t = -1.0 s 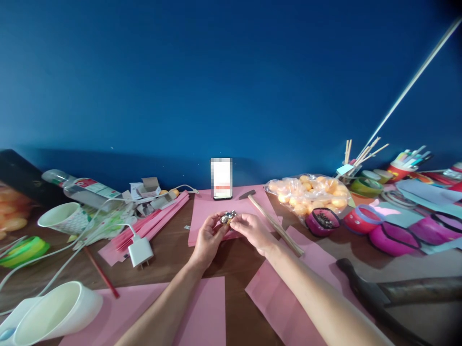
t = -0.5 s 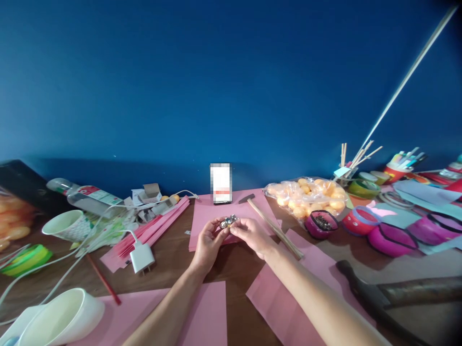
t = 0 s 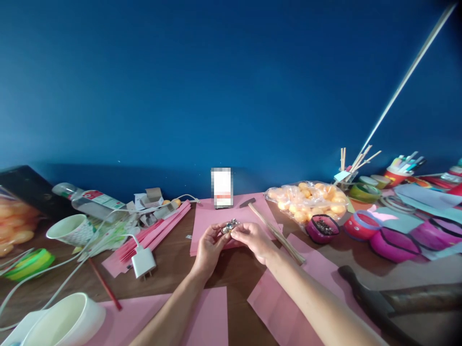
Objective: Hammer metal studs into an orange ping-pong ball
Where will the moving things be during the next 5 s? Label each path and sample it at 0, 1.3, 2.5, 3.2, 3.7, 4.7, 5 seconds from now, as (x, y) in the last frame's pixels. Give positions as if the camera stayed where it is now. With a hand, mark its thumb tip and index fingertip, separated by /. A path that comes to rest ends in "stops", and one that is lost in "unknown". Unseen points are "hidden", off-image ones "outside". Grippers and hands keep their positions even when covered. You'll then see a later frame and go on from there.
small hammer with pale wooden handle: (272, 229) (272, 229) (272, 229) (269, 224) (257, 251) stops
right hand: (232, 233)/(233, 234) (232, 231)/(229, 227) (190, 281)/(178, 272) (280, 235)/(272, 225) (276, 266)/(266, 250) (278, 268)/(267, 252) (278, 272)/(269, 253)

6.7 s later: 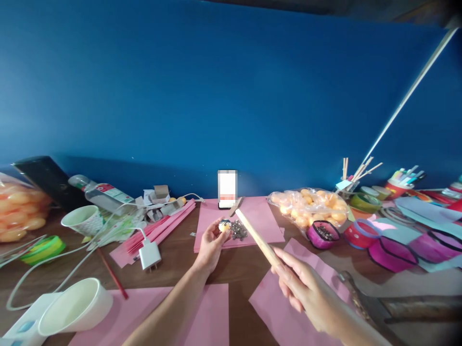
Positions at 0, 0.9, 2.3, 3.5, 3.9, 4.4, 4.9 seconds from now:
small hammer with pale wooden handle: (264, 247) (263, 250) (274, 233) (282, 229) stops
metal stud: hidden hidden hidden hidden (241, 220) (232, 226) (232, 226)
right hand: (279, 263)/(268, 253) (279, 267)/(269, 256) (268, 233)/(263, 230) (249, 229)/(248, 229) (245, 218)/(243, 221) (235, 226)/(235, 231) (234, 227)/(235, 232)

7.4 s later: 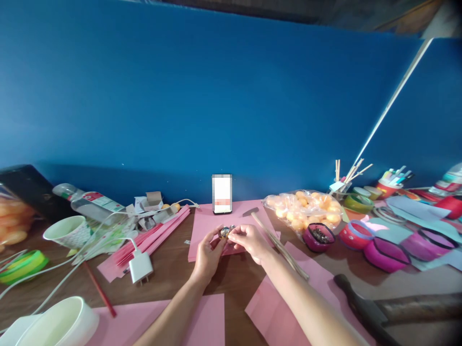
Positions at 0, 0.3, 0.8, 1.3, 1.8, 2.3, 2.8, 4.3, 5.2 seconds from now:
right hand: (229, 235)/(231, 237) (229, 236)/(232, 236) (229, 235)/(231, 237) (229, 235)/(231, 237) (229, 233)/(232, 235) (228, 232)/(228, 228) (227, 232)/(225, 228) (178, 282)/(168, 268) (275, 237)/(267, 226)

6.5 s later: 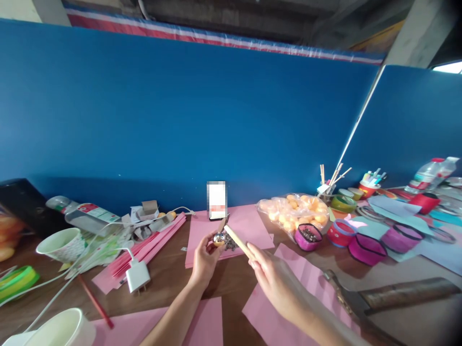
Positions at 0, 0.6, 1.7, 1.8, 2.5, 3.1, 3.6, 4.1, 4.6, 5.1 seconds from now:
left hand: (224, 245)/(217, 232) (225, 244)/(217, 230) (219, 241)/(215, 232) (218, 240)/(214, 231) (216, 238)/(214, 227) (214, 237)/(215, 229) (212, 236)/(213, 228) stops

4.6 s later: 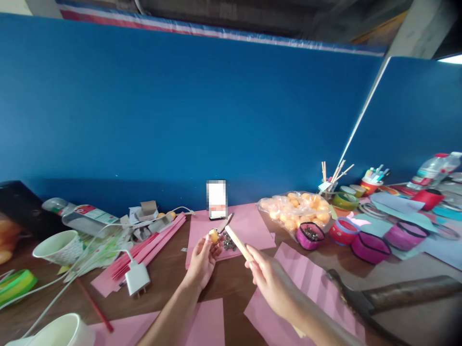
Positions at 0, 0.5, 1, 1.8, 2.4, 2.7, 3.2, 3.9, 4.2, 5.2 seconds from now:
small hammer with pale wooden handle: (252, 259) (254, 255) (253, 258) (256, 256) (259, 253) (266, 234) (265, 235) (270, 239) stops
right hand: (256, 258)/(247, 244) (256, 257)/(248, 243) (256, 262)/(247, 247) (256, 258)/(248, 245) (262, 254)/(252, 240) (269, 237)/(260, 223) (274, 238)/(258, 221) (246, 239)/(238, 235) (247, 238)/(241, 238) (242, 240)/(241, 242)

